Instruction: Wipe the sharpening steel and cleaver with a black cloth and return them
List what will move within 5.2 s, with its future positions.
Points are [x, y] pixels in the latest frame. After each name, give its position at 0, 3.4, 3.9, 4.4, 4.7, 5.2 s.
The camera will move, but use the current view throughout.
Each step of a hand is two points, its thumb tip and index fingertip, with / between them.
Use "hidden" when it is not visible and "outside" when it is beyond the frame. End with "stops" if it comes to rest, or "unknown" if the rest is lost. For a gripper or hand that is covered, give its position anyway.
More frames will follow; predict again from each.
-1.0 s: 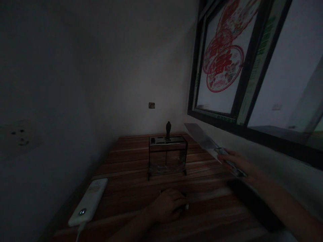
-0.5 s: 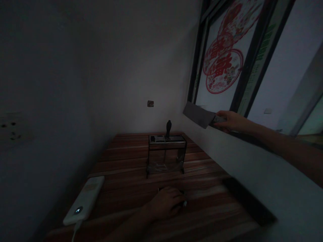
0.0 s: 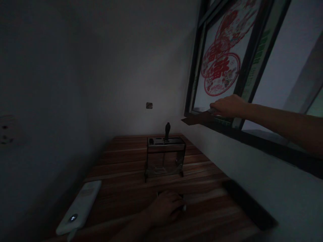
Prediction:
steel cleaver with patterned silver handle: [201, 118] hidden hidden [175, 139] [173, 144] [173, 148]

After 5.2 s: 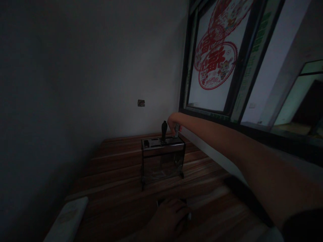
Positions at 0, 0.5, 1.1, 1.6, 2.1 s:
left hand: [186, 223]/[193, 212] [187, 223]/[195, 212] [185, 225]/[194, 211] [177, 211]/[183, 201] [165, 207]/[167, 200]
right hand: [168, 136]/[173, 135] [170, 133]/[173, 131] [209, 149]/[202, 143] [194, 208]/[189, 203] [185, 214]/[182, 194]

